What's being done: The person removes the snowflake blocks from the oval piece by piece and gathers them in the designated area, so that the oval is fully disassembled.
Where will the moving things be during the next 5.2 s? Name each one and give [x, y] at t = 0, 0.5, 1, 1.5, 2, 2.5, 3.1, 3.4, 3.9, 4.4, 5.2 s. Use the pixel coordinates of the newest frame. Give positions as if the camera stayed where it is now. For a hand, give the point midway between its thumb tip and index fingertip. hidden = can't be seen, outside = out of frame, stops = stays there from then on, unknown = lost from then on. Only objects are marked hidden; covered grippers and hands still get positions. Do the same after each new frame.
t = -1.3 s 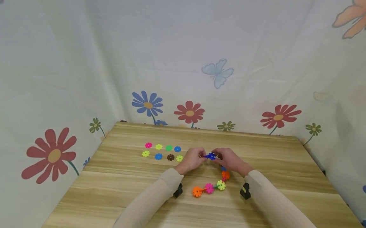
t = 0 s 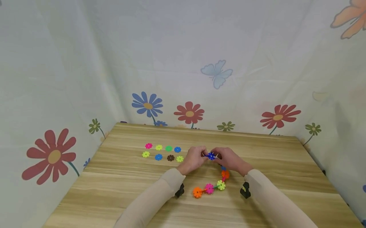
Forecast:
dark blue snowflake block: [205, 155] [203, 154] [191, 148] [189, 149] stops
white snowflake block: hidden [218, 156] [219, 155] [218, 156] [218, 156] [216, 156] [216, 156] [214, 157] [213, 157] stops
left hand: [204, 156] [201, 155] [189, 146] [186, 148] [187, 152] [187, 151] [193, 152] [200, 153] [203, 155] stops

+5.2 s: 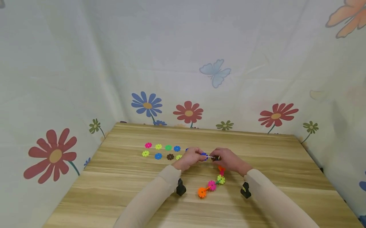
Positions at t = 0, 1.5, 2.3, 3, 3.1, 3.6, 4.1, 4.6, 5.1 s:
dark blue snowflake block: [204, 156] [190, 148] [191, 158] [191, 159] [191, 160] hidden hidden hidden hidden
left hand: [202, 155] [188, 147] [189, 159] [189, 159] [188, 159] [196, 156] [203, 157] stops

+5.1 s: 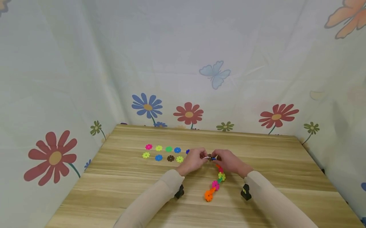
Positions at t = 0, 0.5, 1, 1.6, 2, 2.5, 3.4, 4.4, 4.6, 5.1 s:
white snowflake block: [205, 158] [205, 156] [204, 157] [198, 151] [197, 149] [200, 154] stops
left hand: [203, 158] [202, 156] [201, 157] [197, 149] [194, 148] [197, 152] [197, 155] [195, 152] [195, 151] [200, 156]

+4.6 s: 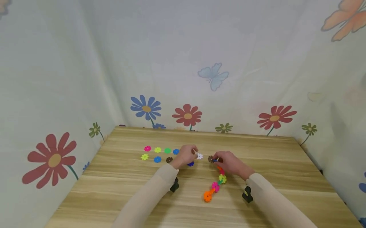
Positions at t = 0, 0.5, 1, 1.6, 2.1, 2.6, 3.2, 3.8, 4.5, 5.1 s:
brown snowflake block: [210, 159] [208, 160] [205, 160] [202, 160] [202, 159] [201, 158] [198, 155] [195, 156] [199, 163] [200, 163]
light blue snowflake block: [215, 160] [212, 161] [210, 161] [208, 161] [207, 161] [206, 159] [207, 159] [208, 160] stops
left hand: [194, 153] [198, 158] [201, 158] [201, 159] [201, 159] [200, 157] [196, 155] [193, 155] [195, 163] [196, 163]

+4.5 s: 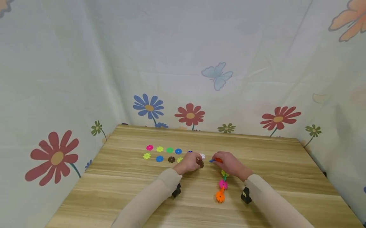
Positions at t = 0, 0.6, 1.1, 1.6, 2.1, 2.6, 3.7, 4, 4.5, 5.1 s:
light blue snowflake block: [212, 161] [211, 161] [211, 161] [209, 160] [209, 161] [209, 160] [208, 160] [208, 160] [208, 161] [189, 159]
left hand: [197, 163] [198, 163] [202, 160] [203, 161] [204, 161] [202, 160] [206, 161] [206, 160] [205, 161] [188, 159]

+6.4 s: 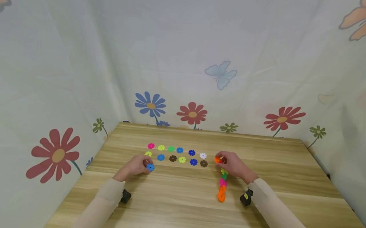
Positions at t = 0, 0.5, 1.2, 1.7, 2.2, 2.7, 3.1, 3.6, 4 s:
left hand: [149, 167] [146, 166] [151, 162] [180, 160] [198, 159] [205, 161] [205, 162] [205, 162] [202, 161]

